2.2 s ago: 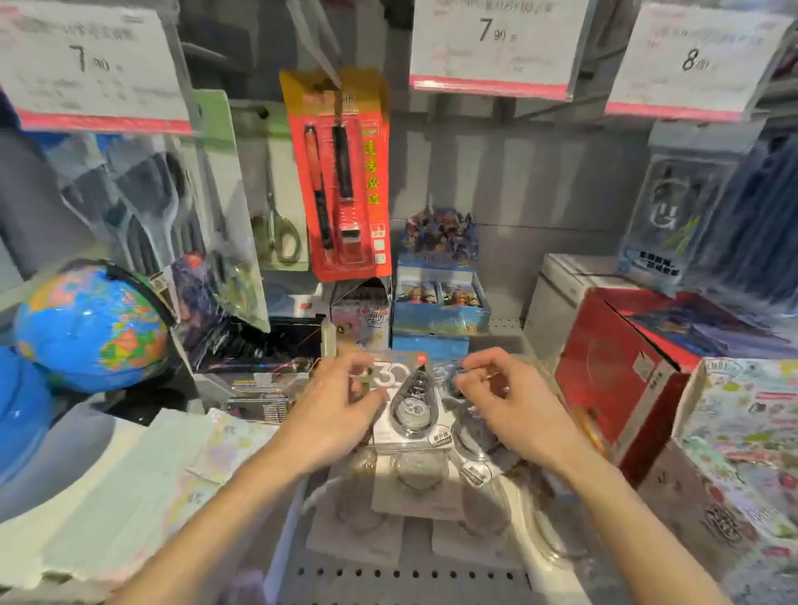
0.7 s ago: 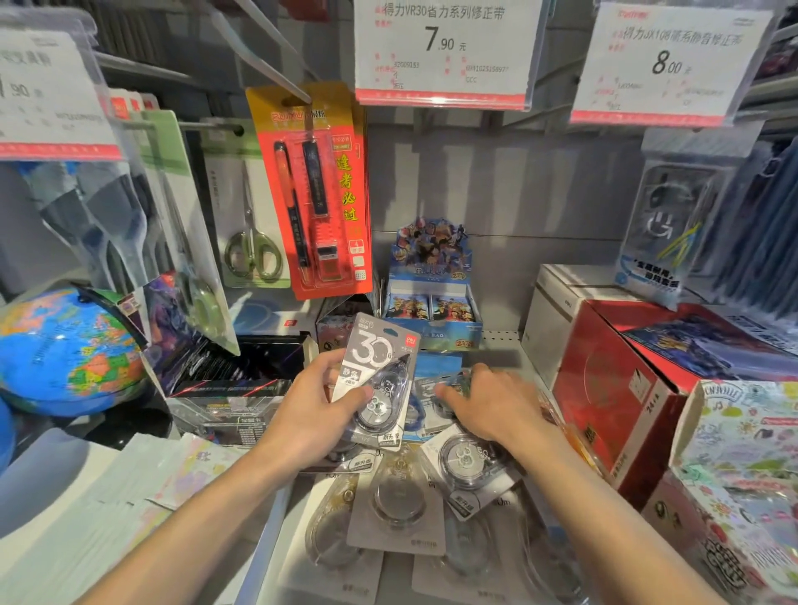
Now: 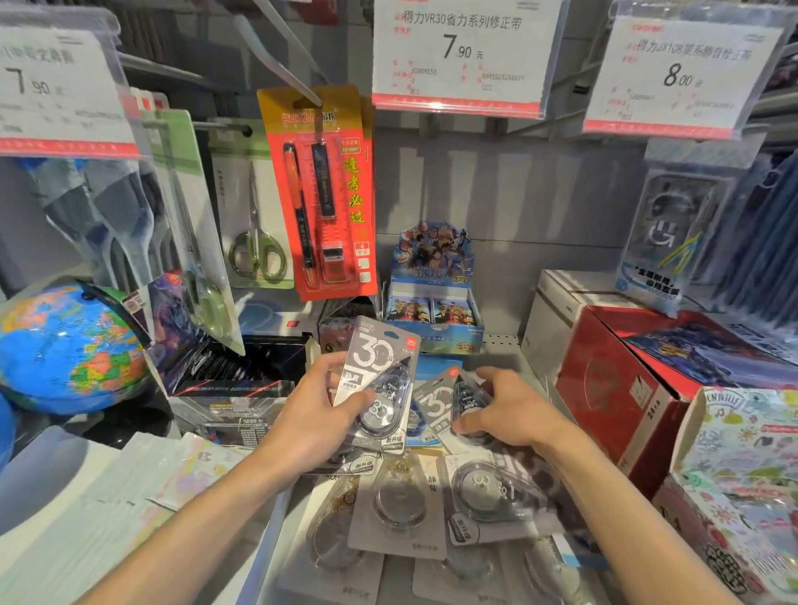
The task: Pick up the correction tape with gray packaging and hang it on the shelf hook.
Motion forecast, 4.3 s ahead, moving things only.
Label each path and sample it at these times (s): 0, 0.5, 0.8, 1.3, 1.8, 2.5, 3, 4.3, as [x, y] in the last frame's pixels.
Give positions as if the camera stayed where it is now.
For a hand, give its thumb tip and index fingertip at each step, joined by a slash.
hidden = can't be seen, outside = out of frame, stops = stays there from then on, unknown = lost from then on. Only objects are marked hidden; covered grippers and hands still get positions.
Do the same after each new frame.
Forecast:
gray-packaged correction tape: [378, 384] [381, 381] [400, 370] [547, 299] [792, 251] outside outside [760, 136]
gray-packaged correction tape: [454, 407] [460, 378] [481, 360] [678, 310] outside outside outside [732, 206]
left hand: [371, 389]/[357, 354] [375, 394]/[360, 359] [389, 389]/[375, 345] [524, 319]/[531, 246] [781, 262]/[784, 150] outside outside [720, 158]/[778, 50]
right hand: [453, 429]/[474, 377] [465, 391]/[479, 357] [478, 371]/[495, 343] [665, 333]/[694, 289] outside outside outside [760, 204]/[748, 169]

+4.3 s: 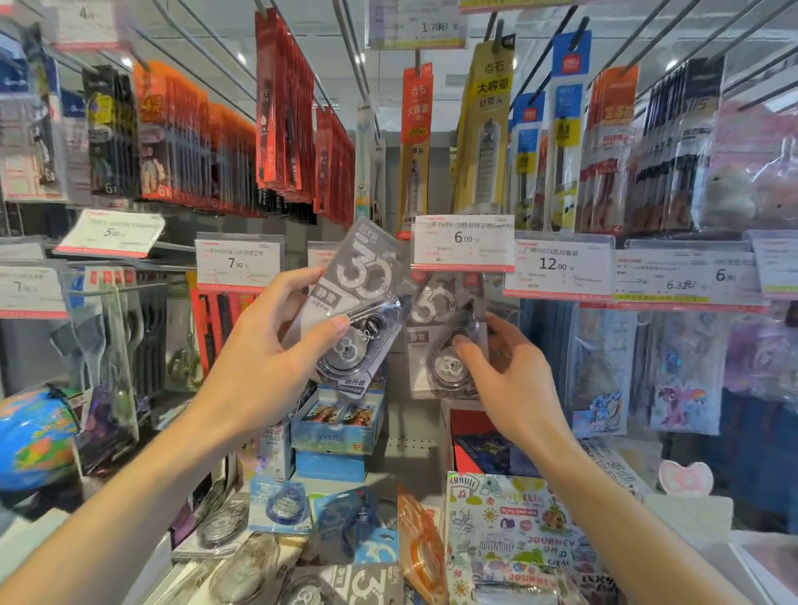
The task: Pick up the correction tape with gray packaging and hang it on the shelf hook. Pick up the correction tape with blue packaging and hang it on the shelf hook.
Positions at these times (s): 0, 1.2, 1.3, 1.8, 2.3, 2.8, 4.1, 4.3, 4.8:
gray-packaged correction tape: [354, 309] [435, 368] [445, 370] [468, 364] [457, 338] [451, 345] [439, 326] [434, 322] [434, 322]
left hand: [343, 319]/[335, 276] [419, 373]/[408, 356] [427, 374]/[417, 357] [419, 271]/[419, 228] [409, 244]/[421, 227] [393, 272]/[408, 240] [407, 337]/[408, 315] [396, 360]/[398, 347] [303, 424]/[308, 412]
right hand: [460, 336]/[482, 310] [459, 381]/[470, 353] [459, 388]/[471, 356] [489, 375]/[498, 329] [474, 345]/[480, 305] [466, 340]/[480, 300] [467, 344]/[475, 333] [498, 355]/[493, 357] [454, 427]/[446, 422]

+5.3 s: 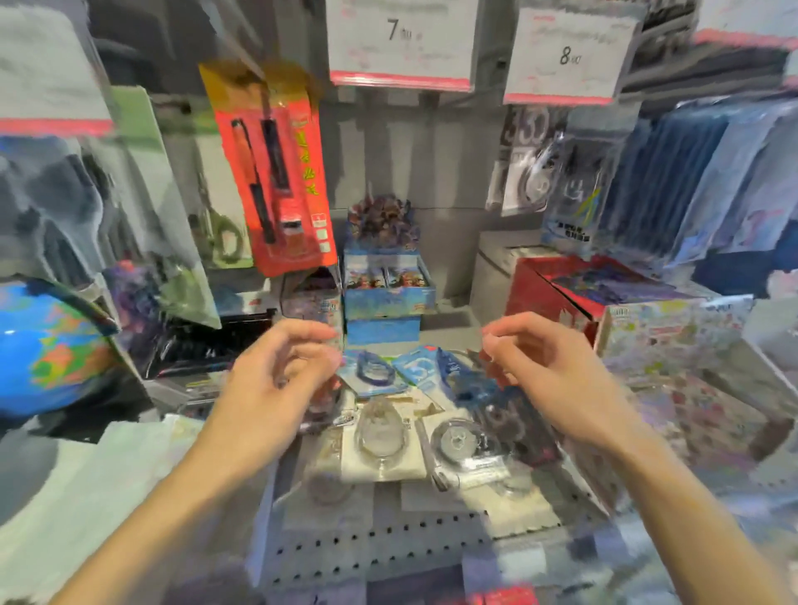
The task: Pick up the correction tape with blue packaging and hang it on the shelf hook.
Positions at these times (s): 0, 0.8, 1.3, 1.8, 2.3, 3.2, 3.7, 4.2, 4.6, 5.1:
gray-packaged correction tape: [324, 405] [324, 405] [324, 405] [324, 405] [354, 378] [407, 392] [401, 404] [389, 373] [344, 355] [334, 348]
gray-packaged correction tape: [468, 449] [468, 449] [468, 449] [468, 449] [468, 449] [491, 486] [483, 473] [441, 395] [403, 353] [404, 336]
blue-packaged correction tape: [372, 372] [370, 371] [381, 374] [392, 362] [424, 369] [452, 368] stops
left hand: [341, 357]/[337, 338] [350, 376]/[347, 355] [356, 381]/[362, 344] [355, 382]/[361, 352] [359, 394]/[343, 372] [420, 421]/[410, 372] [404, 408]/[403, 387] [397, 384]/[402, 381] [356, 352]/[357, 345] [344, 342]/[344, 332]
right hand: [489, 340]/[482, 341] [387, 373]/[382, 365] [388, 370]/[392, 362] [400, 357]/[403, 334] [440, 354]/[431, 342] [475, 442]/[479, 426] [500, 444]/[495, 429] [448, 359]/[449, 329] [437, 316]/[471, 292] [415, 346]/[427, 328]

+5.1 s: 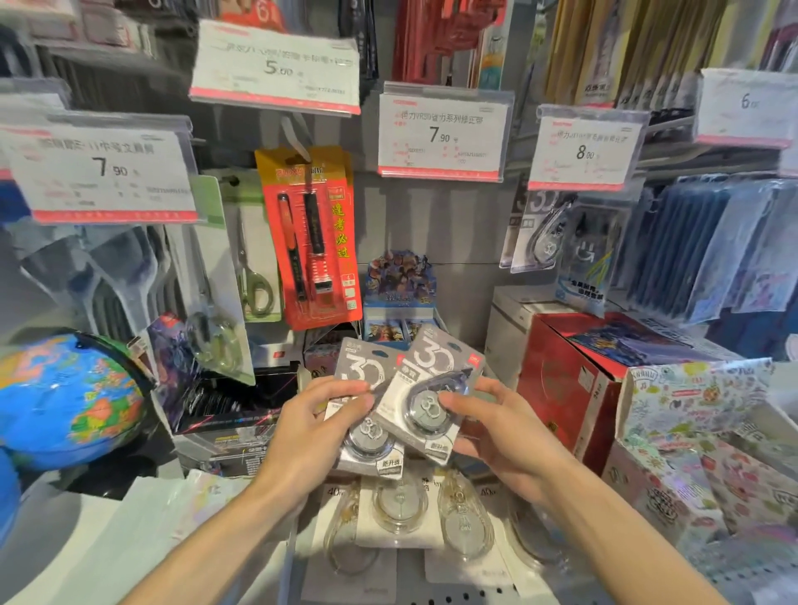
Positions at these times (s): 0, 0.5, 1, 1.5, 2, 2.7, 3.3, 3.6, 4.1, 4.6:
gray-packaged correction tape: [367, 409] [491, 353] [699, 270] [764, 192] [745, 161] [699, 173] [608, 201] [605, 220] [664, 260] [689, 265]
gray-packaged correction tape: [428, 393] [552, 341] [737, 290] [757, 273] [721, 235] [685, 234] [564, 224] [567, 225] hidden hidden
6.00 price tag in plastic holder: [746, 107] [746, 107] [746, 107] [747, 104] [756, 77] [740, 95] [731, 112] stops
left hand: [370, 399]/[371, 389] [489, 373]/[454, 320] [658, 289]/[644, 242] [697, 220]/[732, 158] [693, 192]/[715, 112] [687, 201]/[659, 121] [607, 222]/[572, 179] [602, 244]/[572, 203] [648, 261]/[692, 232] [686, 163]/[718, 70]
right hand: [439, 404]/[449, 385] [574, 355]/[571, 312] [752, 313]/[769, 278] [752, 298]/outside [711, 257]/[738, 200] [699, 243]/[703, 196] [576, 228]/[600, 183] [592, 250]/[582, 239] [675, 291]/[658, 253] [713, 288]/[715, 245]

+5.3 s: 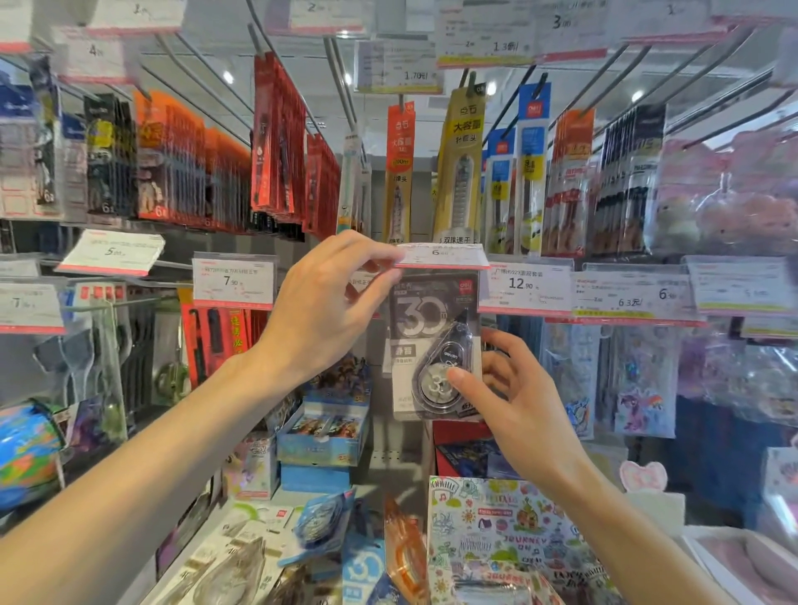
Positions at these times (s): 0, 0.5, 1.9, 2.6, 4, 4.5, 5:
gray-packaged correction tape: [435, 346] [429, 357] [419, 335] stops
blue-packaged correction tape: [318, 524] [318, 524] [318, 524] [318, 524] [319, 519] [300, 489] [260, 484]
blue-packaged correction tape: hidden hidden hidden hidden [305, 547] [305, 547] [315, 527]
left hand: [393, 269]/[396, 252] [383, 289]/[390, 263] [381, 371]/[383, 360] [227, 495]/[233, 479] [310, 517]/[308, 504] [292, 500]/[294, 462] [260, 491]/[257, 453]
right hand: [453, 369]/[471, 331] [447, 370]/[469, 320] [480, 379]/[477, 371] [395, 494]/[390, 482] [334, 533]/[341, 511] [321, 493]/[330, 477] [313, 536]/[346, 518]

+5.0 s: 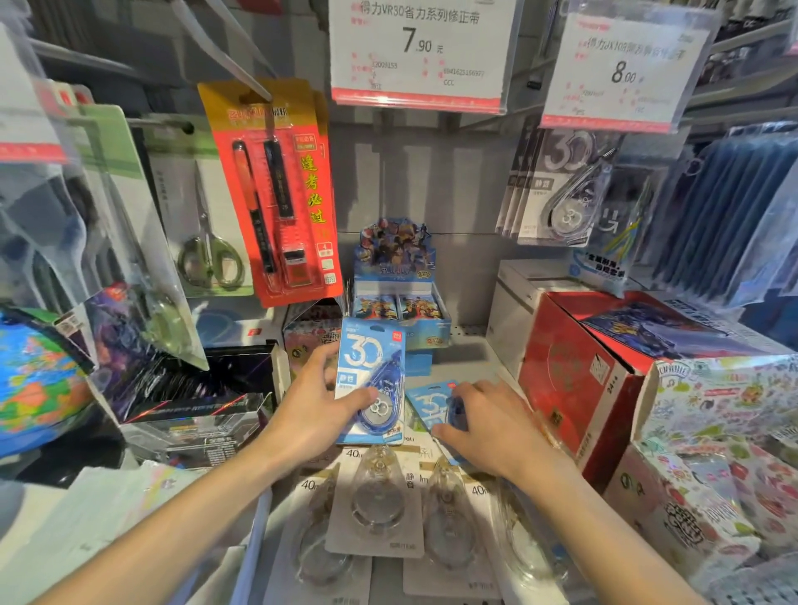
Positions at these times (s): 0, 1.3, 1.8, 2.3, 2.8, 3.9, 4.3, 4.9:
blue-packaged correction tape: [372, 382] [363, 364] [422, 371] [643, 270] outside outside [714, 119] [680, 210]
blue-packaged correction tape: [443, 418] [418, 382] [512, 362] outside outside outside [665, 195] [695, 179]
left hand: [374, 389]/[352, 346] [378, 371]/[354, 335] [425, 391]/[405, 343] [620, 301]/[617, 235] [757, 222]/[774, 122] [765, 118]/outside [686, 152]/[645, 77] [668, 232]/[607, 191]
right hand: [434, 425]/[456, 402] [431, 389]/[438, 354] [527, 376]/[535, 334] outside outside outside [695, 186]/[706, 142] [707, 222]/[681, 199]

